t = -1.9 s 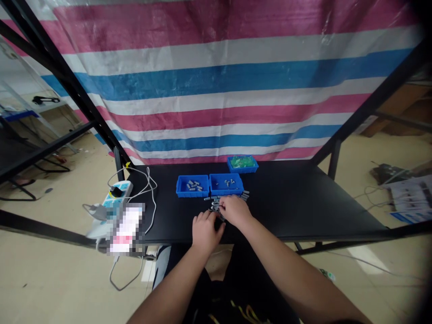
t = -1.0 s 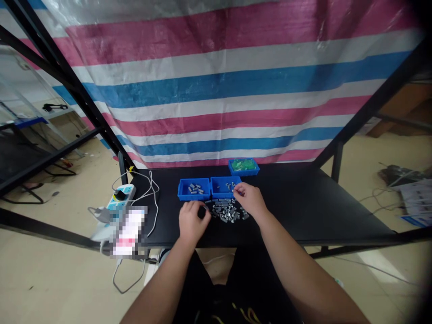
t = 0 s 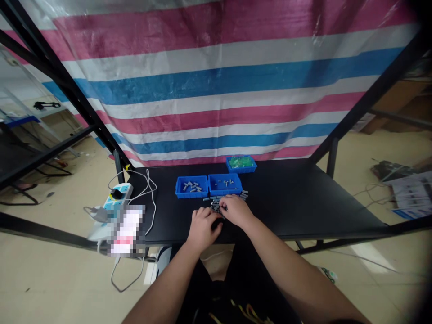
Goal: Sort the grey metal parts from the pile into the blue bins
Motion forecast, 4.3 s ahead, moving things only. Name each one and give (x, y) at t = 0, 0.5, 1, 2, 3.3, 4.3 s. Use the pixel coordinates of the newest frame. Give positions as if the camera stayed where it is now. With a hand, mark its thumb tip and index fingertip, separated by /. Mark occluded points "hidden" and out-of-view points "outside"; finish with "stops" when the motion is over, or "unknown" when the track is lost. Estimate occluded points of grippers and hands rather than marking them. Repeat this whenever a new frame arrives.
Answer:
left hand: (220, 223)/(221, 217) (219, 220)/(221, 216) (217, 216)/(218, 214) (205, 213)/(208, 211) (211, 213)/(211, 209) (196, 200)/(198, 198)
right hand: (223, 207)/(221, 207) (224, 206)/(222, 207) (224, 205)/(222, 206) (233, 207)/(230, 207) (226, 207)/(224, 209) (245, 199)/(246, 199)

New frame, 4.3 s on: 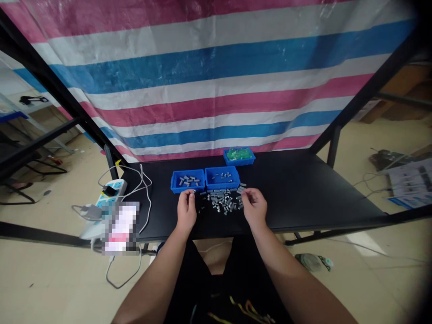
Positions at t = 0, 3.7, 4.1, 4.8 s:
grey metal cylinder: hidden (257, 184) (211, 228) (202, 250)
left hand: (192, 194)/(194, 192) (143, 279)/(156, 274) (207, 237)/(207, 226) (203, 252)/(200, 254)
right hand: (243, 192)/(244, 192) (259, 179)/(262, 180) (216, 227)/(217, 228) (198, 210)/(199, 206)

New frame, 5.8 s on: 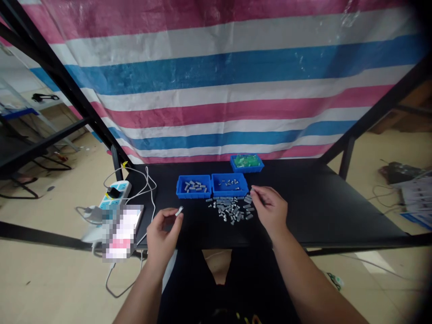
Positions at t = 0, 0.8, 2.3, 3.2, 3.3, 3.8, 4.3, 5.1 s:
grey metal cylinder: (180, 211) (190, 185) hidden hidden hidden hidden hidden hidden
small metal screw: (251, 191) (245, 179) (251, 188) hidden hidden hidden hidden hidden
grey metal cylinder: hidden hidden hidden hidden hidden (252, 214) (249, 207) (204, 184)
left hand: (181, 216)/(177, 213) (191, 187)/(189, 186) (196, 209)/(196, 209) (204, 218)/(208, 215) (205, 220)/(210, 217) (204, 221)/(208, 219) stops
right hand: (253, 193)/(252, 188) (246, 182)/(247, 181) (250, 190)/(250, 188) (250, 216)/(245, 211) (250, 218)/(244, 213) (252, 215)/(248, 212) (251, 211)/(246, 208) (208, 184)/(205, 180)

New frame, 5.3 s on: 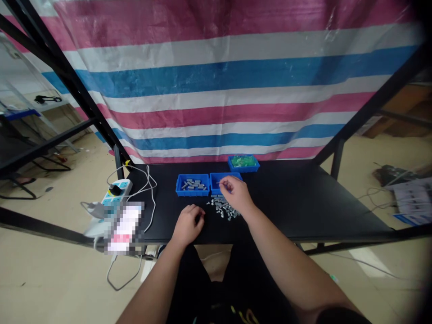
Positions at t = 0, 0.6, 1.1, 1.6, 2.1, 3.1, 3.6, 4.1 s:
grey metal cylinder: hidden hidden hidden (247, 203) (219, 196) hidden hidden hidden
right hand: (222, 185)/(220, 184) (248, 205)/(244, 199) (245, 208)/(238, 204) (249, 206)/(246, 202) (221, 198)/(219, 200) (243, 213)/(238, 208) (240, 212)/(242, 212) (239, 208)/(235, 206)

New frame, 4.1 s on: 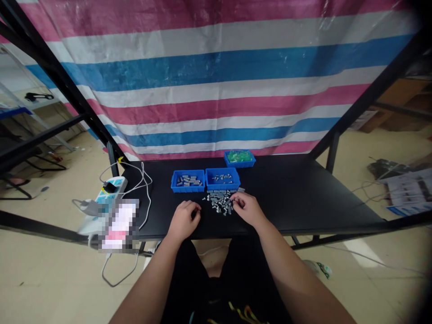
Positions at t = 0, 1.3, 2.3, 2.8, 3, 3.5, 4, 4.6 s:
right hand: (234, 203)/(230, 201) (233, 212)/(231, 211) (229, 207)/(227, 209) (227, 189)/(226, 188) (232, 195)/(229, 193) (232, 195)/(227, 193) (232, 196)/(230, 197) (230, 182)/(230, 182)

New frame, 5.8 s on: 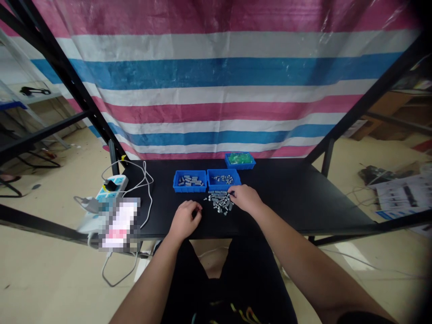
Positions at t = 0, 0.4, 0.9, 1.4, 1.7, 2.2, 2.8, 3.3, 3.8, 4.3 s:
right hand: (232, 196)/(229, 193) (230, 192)/(229, 190) (228, 206)/(226, 204) (225, 217)/(226, 220) (225, 191)/(226, 187) (222, 211)/(221, 213) (217, 199)/(217, 196) (213, 202)/(210, 202) (212, 195)/(210, 194) (212, 194)/(209, 194)

